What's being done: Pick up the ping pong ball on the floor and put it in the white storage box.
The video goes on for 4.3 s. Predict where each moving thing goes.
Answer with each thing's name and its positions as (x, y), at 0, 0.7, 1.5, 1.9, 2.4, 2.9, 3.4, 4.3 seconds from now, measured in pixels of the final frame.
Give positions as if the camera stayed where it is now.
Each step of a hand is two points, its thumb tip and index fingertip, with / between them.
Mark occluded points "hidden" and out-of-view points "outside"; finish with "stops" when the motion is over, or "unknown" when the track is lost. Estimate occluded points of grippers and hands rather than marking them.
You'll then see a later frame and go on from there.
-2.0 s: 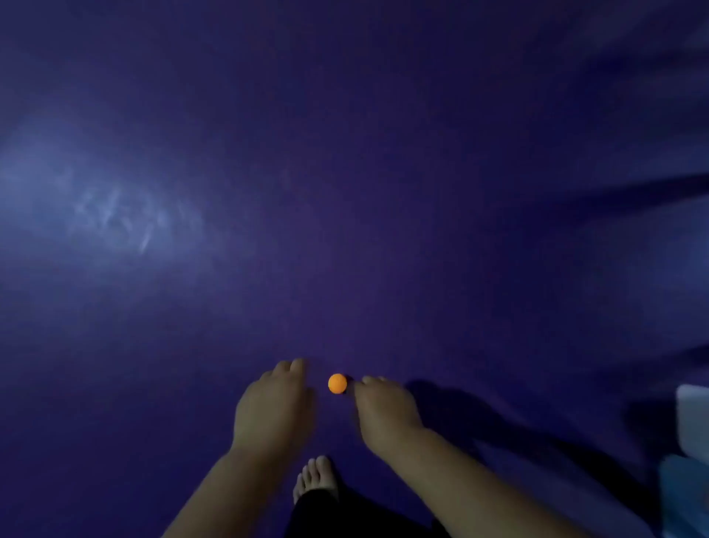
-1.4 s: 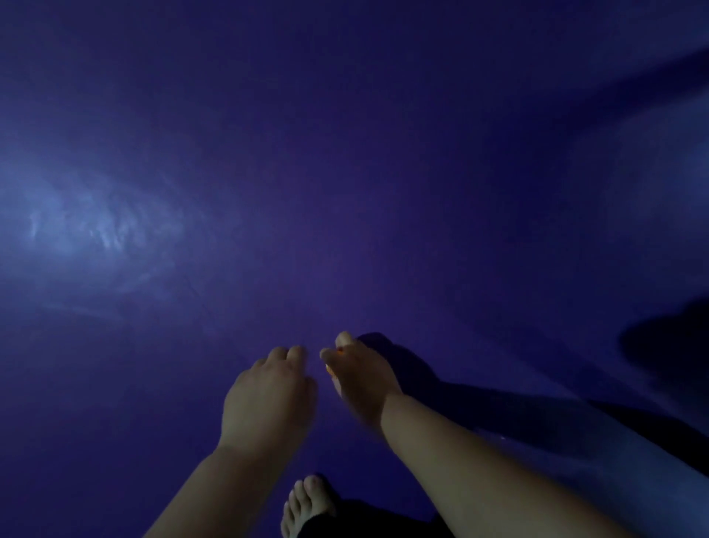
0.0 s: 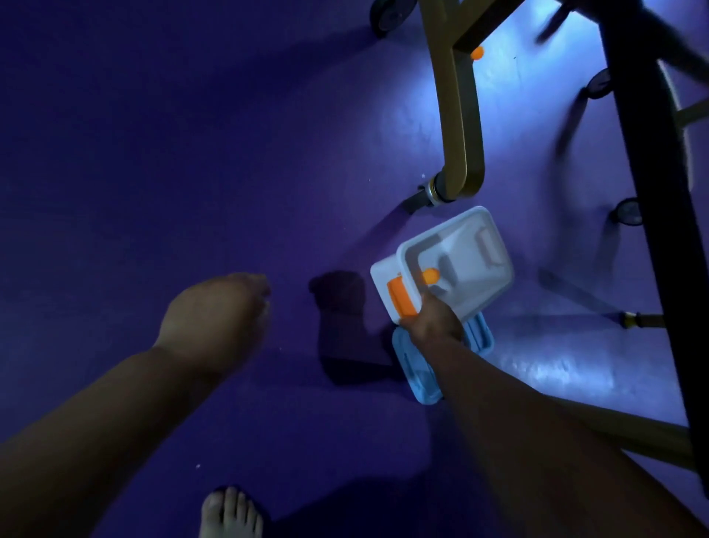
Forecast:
white storage box with orange latches: (445, 270) (268, 258) hidden hidden hidden hidden outside outside
orange ping pong ball: (430, 276) (174, 209) hidden hidden hidden hidden hidden outside
left hand: (268, 297)/(268, 290) outside unknown
right hand: (400, 318)/(418, 297) (172, 511)/(172, 454) unknown

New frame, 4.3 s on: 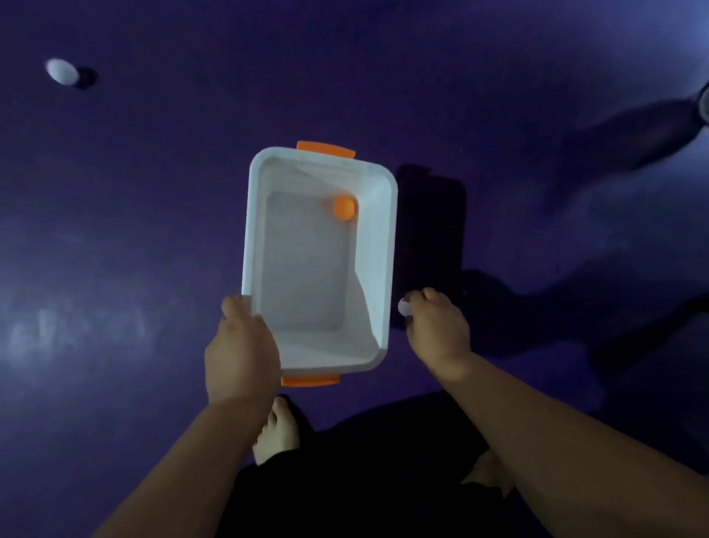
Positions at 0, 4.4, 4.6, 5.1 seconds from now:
white storage box with orange latches: (319, 262) outside (701, 414) (577, 348)
orange ping pong ball: (345, 207) outside outside (552, 355)
orange ping pong ball: hidden hidden (538, 343) (451, 306)
white ping pong ball: (405, 306) outside (684, 398) (518, 365)
left hand: (243, 320)/(244, 311) outside (695, 368)/(684, 362) (564, 294)/(562, 280)
right hand: (417, 316)/(409, 305) outside outside (643, 323)/(633, 316)

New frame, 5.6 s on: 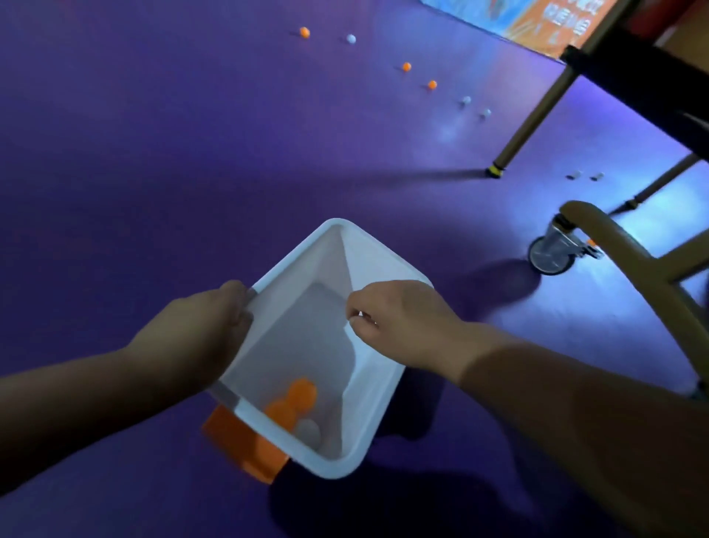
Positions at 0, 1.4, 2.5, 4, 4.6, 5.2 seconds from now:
white storage box with orange latches: (319, 349) (17, 138) (31, 102) outside outside outside
orange ping pong ball: (300, 395) hidden outside outside outside outside
orange ping pong ball: (279, 416) hidden (19, 99) outside outside outside
white ping pong ball: (307, 433) hidden (29, 81) outside outside outside
left hand: (252, 302)/(247, 306) outside outside outside outside outside
right hand: (352, 304)/(349, 308) outside/(24, 160) (13, 133)/(47, 159) outside outside outside

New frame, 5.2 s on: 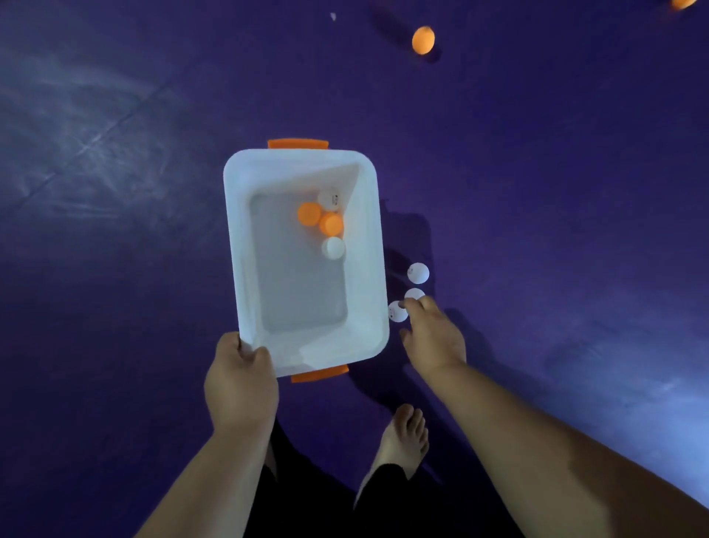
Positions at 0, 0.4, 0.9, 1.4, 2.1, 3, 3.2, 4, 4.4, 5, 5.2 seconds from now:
white storage box with orange latches: (307, 261) (300, 206) (313, 206) (307, 207) (306, 207) (239, 146) outside hidden outside outside outside
orange ping pong ball: (309, 214) (312, 179) (330, 195) (318, 204) (300, 175) (299, 135) (218, 14) outside outside outside outside
orange ping pong ball: (331, 224) (334, 191) (346, 211) (333, 241) (319, 260) (308, 208) (241, 107) outside outside outside outside
white ping pong ball: (329, 200) (328, 163) (343, 176) (316, 181) (273, 178) hidden hidden hidden hidden hidden hidden
white ping pong ball: (333, 249) (337, 215) (348, 239) (328, 267) (306, 234) hidden hidden hidden hidden hidden hidden
white ping pong ball: (398, 312) (395, 317) (428, 324) (374, 305) (291, 275) hidden hidden hidden hidden hidden hidden
white ping pong ball: (414, 296) (414, 296) (414, 296) (419, 295) (339, 270) hidden hidden hidden hidden hidden hidden
white ping pong ball: (418, 273) (418, 273) (418, 273) (418, 273) (419, 271) (267, 194) hidden hidden hidden hidden hidden
left hand: (252, 354)/(255, 361) (262, 300)/(262, 303) (266, 287)/(269, 292) (262, 293)/(249, 279) (264, 294)/(251, 279) (159, 262)/(171, 228) outside unknown
right hand: (407, 325)/(402, 302) (407, 361)/(400, 336) (421, 331)/(428, 322) (412, 288)/(423, 295) (407, 259)/(411, 241) (288, 162)/(297, 118) (221, 15)/outside outside outside outside outside

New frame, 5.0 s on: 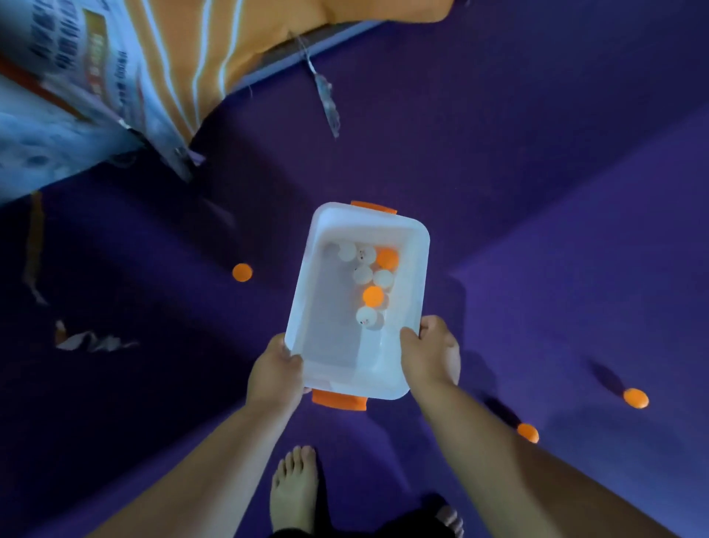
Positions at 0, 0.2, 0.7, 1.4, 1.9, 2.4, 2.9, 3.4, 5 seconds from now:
white storage box with orange latches: (358, 302) (387, 276) (423, 262) (426, 268) (426, 268) (426, 268) (426, 268) (426, 268) (483, 306)
orange ping pong ball: (387, 258) (408, 238) (441, 226) (443, 226) (443, 226) (443, 226) hidden hidden (497, 254)
orange ping pong ball: (373, 296) (386, 268) (418, 250) (423, 254) (423, 254) (423, 254) hidden hidden (477, 286)
orange ping pong ball: (241, 272) (241, 272) (241, 272) (254, 261) (416, 271) (456, 321) hidden hidden hidden
orange ping pong ball: (527, 433) (527, 433) (527, 433) (527, 433) (527, 433) (527, 433) (533, 434) (520, 383) hidden
left hand: (298, 360)/(307, 346) (331, 317)/(341, 317) (382, 287)/(395, 282) (249, 283)/(254, 259) (427, 286)/(430, 255) (533, 406)/(554, 399) (532, 445)/(560, 447) (510, 407)/(520, 388) (447, 290)/(429, 294)
right hand: (413, 330)/(412, 332) (433, 302)/(436, 305) (461, 278)/(473, 264) (408, 278)/(403, 261) (498, 307)/(494, 296) (596, 438)/(595, 426) (550, 496)/(568, 488) (637, 440)/(650, 428) (573, 361)/(576, 349)

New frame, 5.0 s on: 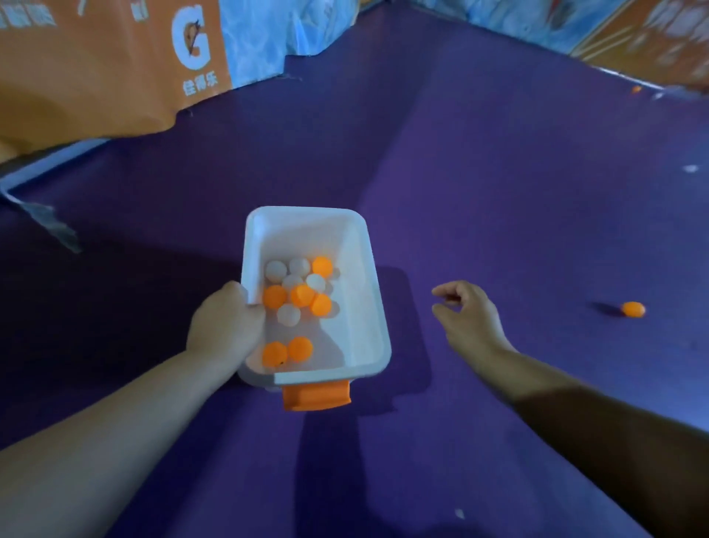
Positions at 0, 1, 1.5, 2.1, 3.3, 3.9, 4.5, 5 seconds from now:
white storage box with orange latches: (314, 300) (569, 299) (568, 293) (661, 269) hidden outside outside outside
orange ping pong ball: (321, 266) (535, 302) (531, 282) (564, 280) outside outside outside outside
orange ping pong ball: (633, 310) (638, 305) (650, 280) hidden hidden hidden hidden hidden
left hand: (259, 307)/(234, 323) (529, 288)/(528, 292) (524, 288)/(526, 291) (605, 241)/(601, 249) unknown
right hand: (439, 303)/(433, 291) (641, 314)/(635, 298) (637, 281)/(648, 267) outside unknown

